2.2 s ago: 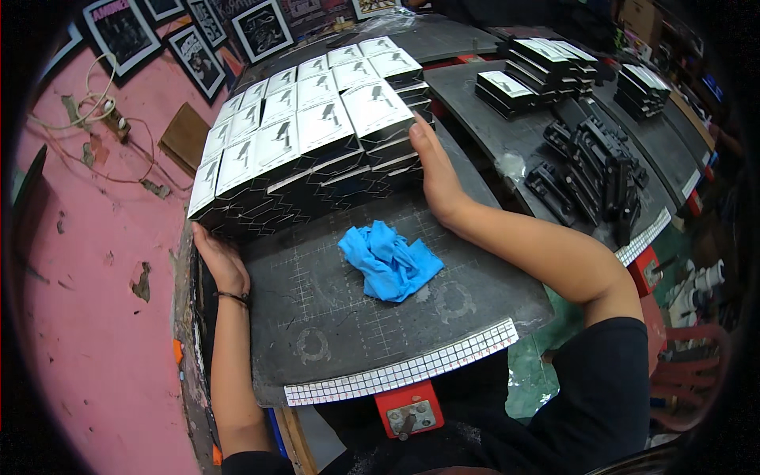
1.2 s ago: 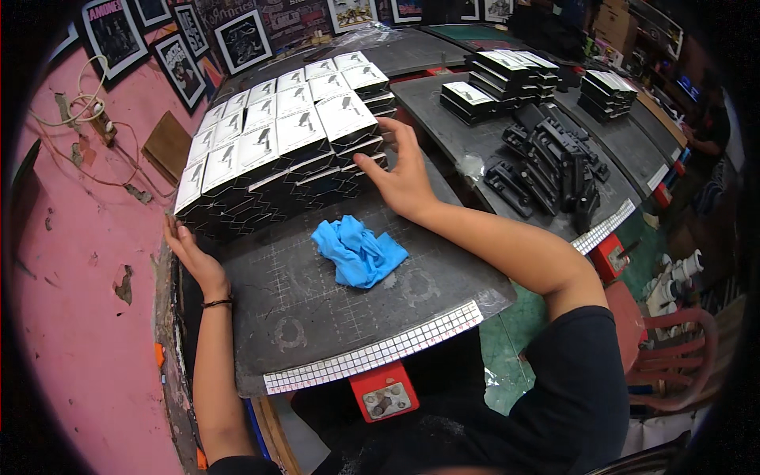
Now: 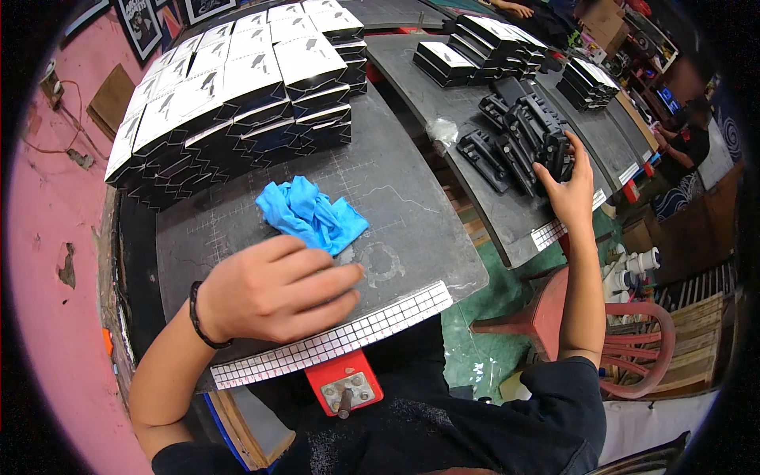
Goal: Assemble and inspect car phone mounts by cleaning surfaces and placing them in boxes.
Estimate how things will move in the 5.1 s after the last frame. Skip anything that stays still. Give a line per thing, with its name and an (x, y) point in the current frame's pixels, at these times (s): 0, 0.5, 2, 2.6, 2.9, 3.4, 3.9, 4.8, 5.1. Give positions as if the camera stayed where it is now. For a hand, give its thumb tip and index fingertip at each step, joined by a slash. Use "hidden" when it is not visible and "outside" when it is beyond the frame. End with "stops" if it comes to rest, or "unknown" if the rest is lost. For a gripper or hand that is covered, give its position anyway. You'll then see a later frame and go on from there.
bunch of folded black phone mounts: (558, 156) (569, 175) (178, 260) (197, 238) (203, 233) (203, 226) (189, 227) stops
pair of folded black phone mounts: (532, 125) (532, 125) (532, 125) (511, 140) (517, 149) (295, 205) (279, 200) (261, 195) (246, 203)
black phone mount with IDX Mobile logo: hidden hidden hidden hidden hidden hidden (534, 183) (551, 173) (315, 299)
left hand: (326, 303)/(346, 295) (343, 301)/(353, 293) (214, 299)/(149, 215) (202, 280)/(165, 211) (207, 279)/(178, 210) (202, 261)/(180, 206) (195, 264)/(170, 202) (247, 237)/(264, 212) (253, 298)/(236, 234)
right hand: (542, 166)/(566, 132) (568, 173)/(587, 149) (202, 273)/(173, 250) (520, 169)/(516, 107) (535, 170)/(521, 113) (361, 216)/(288, 166) (269, 268)/(218, 232) (547, 198)/(566, 154) (369, 295)/(310, 269)

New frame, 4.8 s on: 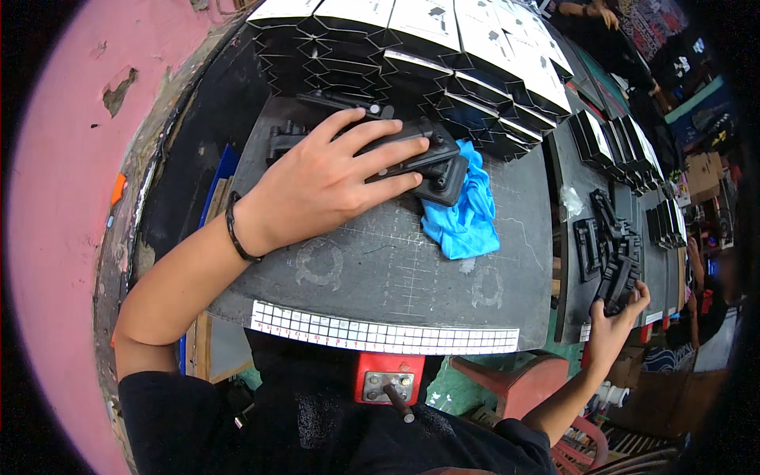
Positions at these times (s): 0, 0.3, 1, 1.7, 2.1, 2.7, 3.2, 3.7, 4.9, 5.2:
pair of folded black phone mounts: (425, 158) (407, 157) stops
black phone mount with IDX Mobile logo: (617, 285) (442, 297) (362, 269) (372, 257) (381, 271) (370, 271) (336, 281) (331, 279) (331, 277) (333, 273)
left hand: (375, 186)/(411, 174) (390, 267)/(397, 186) (349, 257)/(369, 222) (335, 246)/(361, 205) (339, 231)/(370, 202) (342, 318)/(355, 208) (317, 318)/(317, 236) (327, 323)/(317, 241) (342, 309)/(354, 219) (344, 308)/(353, 212)
right hand: (602, 302)/(635, 278) (469, 311)/(456, 267) (399, 272)/(382, 250) (404, 280)/(412, 247) (427, 310)/(438, 259) (411, 301)/(406, 217) (389, 312)/(376, 245) (392, 310)/(383, 251) (383, 313)/(355, 254) (378, 305)/(367, 240)

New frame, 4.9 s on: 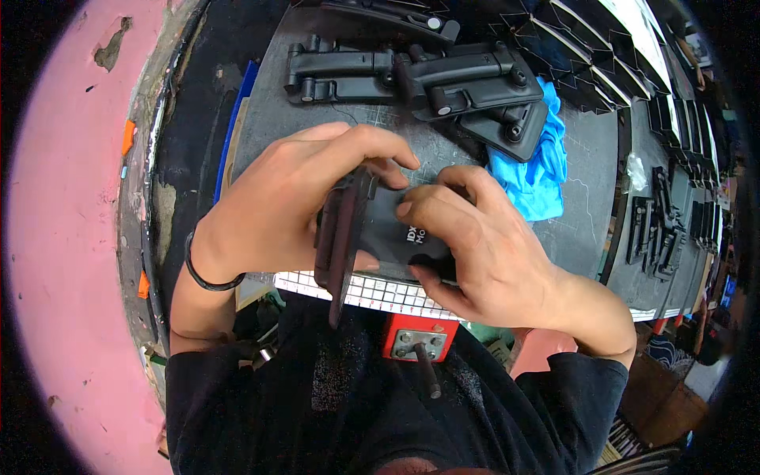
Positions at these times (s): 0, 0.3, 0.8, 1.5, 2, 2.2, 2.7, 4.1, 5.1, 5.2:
black phone mount with IDX Mobile logo: (370, 235) (373, 232) (375, 229) (384, 233) (378, 239) (375, 242) (387, 242) (387, 254) (377, 236) (381, 231)
left hand: (380, 269)/(403, 164) (382, 267)/(401, 155) (379, 268)/(399, 152) (387, 264)/(396, 153) (390, 265)/(401, 157) (391, 268)/(396, 162) (376, 265)/(397, 186) (383, 273)/(395, 188) (385, 260)/(399, 131) (356, 285)/(332, 122)
right hand: (425, 270)/(402, 212) (421, 262)/(421, 203) (430, 221)/(420, 199) (424, 225)/(433, 210) (432, 222)/(425, 199) (432, 227)/(423, 207) (448, 246)/(438, 226) (450, 263)/(439, 244) (433, 221)/(435, 211) (434, 216)/(440, 209)

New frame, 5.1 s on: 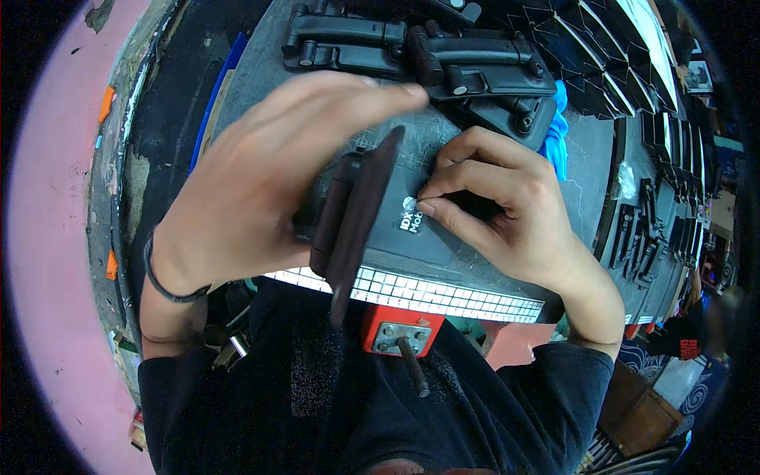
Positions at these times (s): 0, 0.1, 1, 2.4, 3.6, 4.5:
black phone mount with IDX Mobile logo: (370, 220) (373, 215) (361, 220) (372, 244) (366, 239) (380, 240)
left hand: (377, 247)/(411, 107) (345, 274)/(341, 85) (383, 294)/(397, 218) (388, 297)/(389, 232) (394, 295)/(395, 224) (393, 298)/(388, 235)
right hand: (430, 208)/(433, 198) (431, 203)/(438, 196) (441, 224)/(440, 205) (444, 223)/(442, 206) (441, 224)/(437, 191) (509, 194)/(504, 168)

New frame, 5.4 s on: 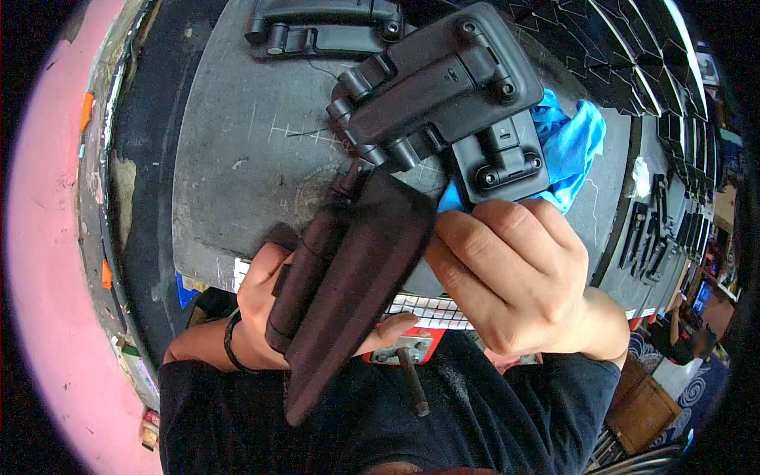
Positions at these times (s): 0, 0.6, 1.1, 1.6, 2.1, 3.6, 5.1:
black phone mount with IDX Mobile logo: (356, 275) (374, 250) (383, 232) (384, 218) (378, 250) (404, 295) (409, 291)
left hand: (395, 309)/(378, 246) (389, 307)/(380, 245) (387, 307)/(375, 244) (398, 303)/(389, 235) (391, 309)/(377, 249) (370, 319)/(379, 281) (376, 323)/(389, 280)
right hand: (458, 291)/(442, 244) (458, 284)/(446, 242) (452, 277)/(444, 237) (497, 238)/(496, 219) (454, 266)/(432, 221) (463, 295)/(435, 255) (453, 294)/(434, 260)

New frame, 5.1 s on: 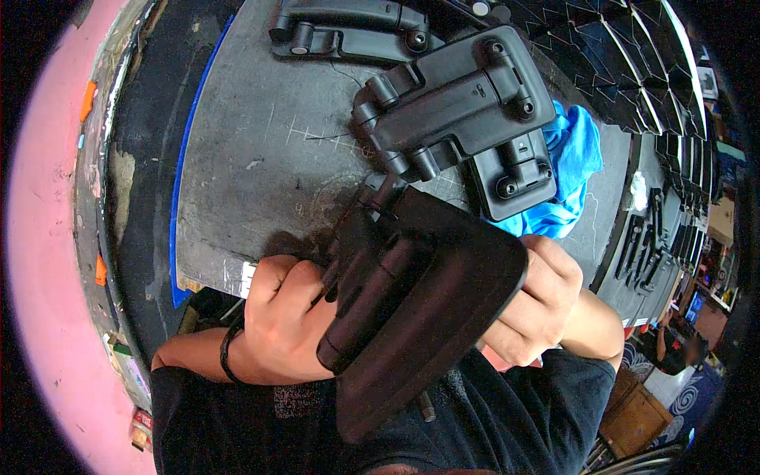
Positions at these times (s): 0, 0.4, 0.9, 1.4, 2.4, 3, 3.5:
black phone mount with IDX Mobile logo: (416, 297) (415, 297) (415, 290) (408, 284) (356, 239) (377, 244) (376, 256)
left hand: (379, 328)/(396, 286) (374, 327)/(388, 287) (373, 321)/(387, 292) (364, 309)/(374, 283) (372, 322)/(376, 280) (378, 318)/(385, 279) (374, 324)/(389, 284)
right hand: (459, 301)/(444, 267) (453, 307)/(443, 274) (458, 307)/(445, 281) (471, 321)/(447, 291) (653, 184)/(662, 192) (611, 208)/(630, 184) (492, 278)/(493, 246)

